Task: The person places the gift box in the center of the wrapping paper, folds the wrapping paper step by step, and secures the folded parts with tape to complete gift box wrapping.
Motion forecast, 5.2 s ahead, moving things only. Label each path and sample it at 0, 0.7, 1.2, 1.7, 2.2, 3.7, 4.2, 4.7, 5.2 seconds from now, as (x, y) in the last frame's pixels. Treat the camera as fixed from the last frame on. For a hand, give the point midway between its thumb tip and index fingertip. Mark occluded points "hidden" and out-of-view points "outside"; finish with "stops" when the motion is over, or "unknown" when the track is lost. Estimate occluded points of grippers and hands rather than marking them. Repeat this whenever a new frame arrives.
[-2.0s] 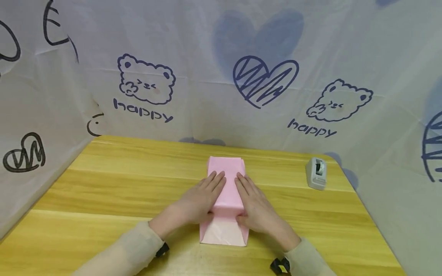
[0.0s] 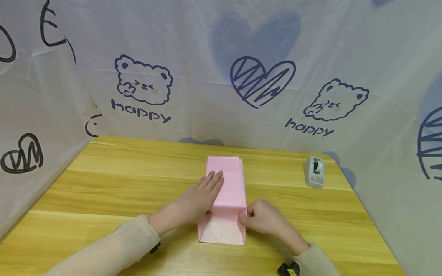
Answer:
right hand: (244, 219) (242, 230) (243, 235) (238, 223) (241, 212) (243, 219) (237, 208) (240, 210) (244, 227)

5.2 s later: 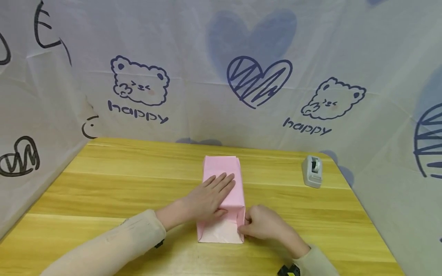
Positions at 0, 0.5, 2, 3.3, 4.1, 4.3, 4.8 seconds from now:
left hand: (230, 193) (229, 193) (221, 187) (194, 207) (192, 215) (192, 217) (190, 223)
right hand: (242, 227) (243, 235) (231, 191) (230, 192) unknown

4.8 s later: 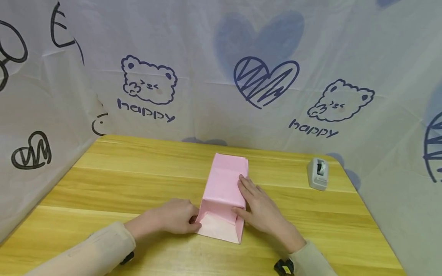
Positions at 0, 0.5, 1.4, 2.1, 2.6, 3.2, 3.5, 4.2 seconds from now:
left hand: (194, 221) (209, 194) (227, 190) (228, 190) unknown

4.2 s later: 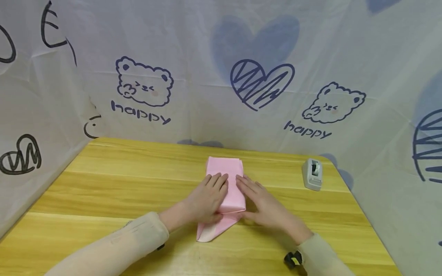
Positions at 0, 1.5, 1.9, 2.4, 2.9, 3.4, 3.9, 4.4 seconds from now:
right hand: (234, 195) (240, 197) (240, 215) (238, 215) (235, 214) (238, 217) (237, 229) (227, 236)

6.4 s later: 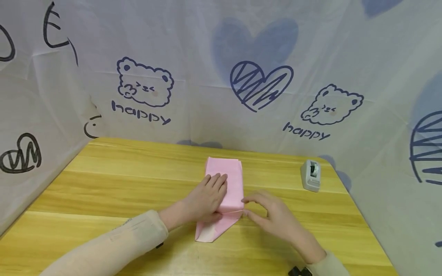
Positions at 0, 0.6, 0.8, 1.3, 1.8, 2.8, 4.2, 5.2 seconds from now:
right hand: (239, 204) (228, 193) (228, 193) (229, 194) (230, 193) (229, 193) (234, 203) (221, 226)

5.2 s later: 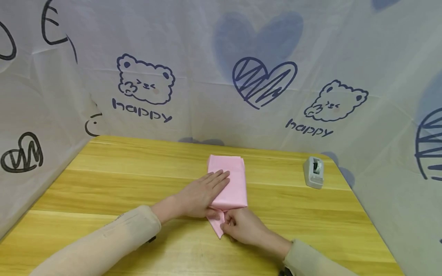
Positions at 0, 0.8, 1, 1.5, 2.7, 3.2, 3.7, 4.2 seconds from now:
right hand: (224, 224) (224, 223) (225, 222) (228, 225) (222, 233) (221, 234) (221, 235) (218, 237)

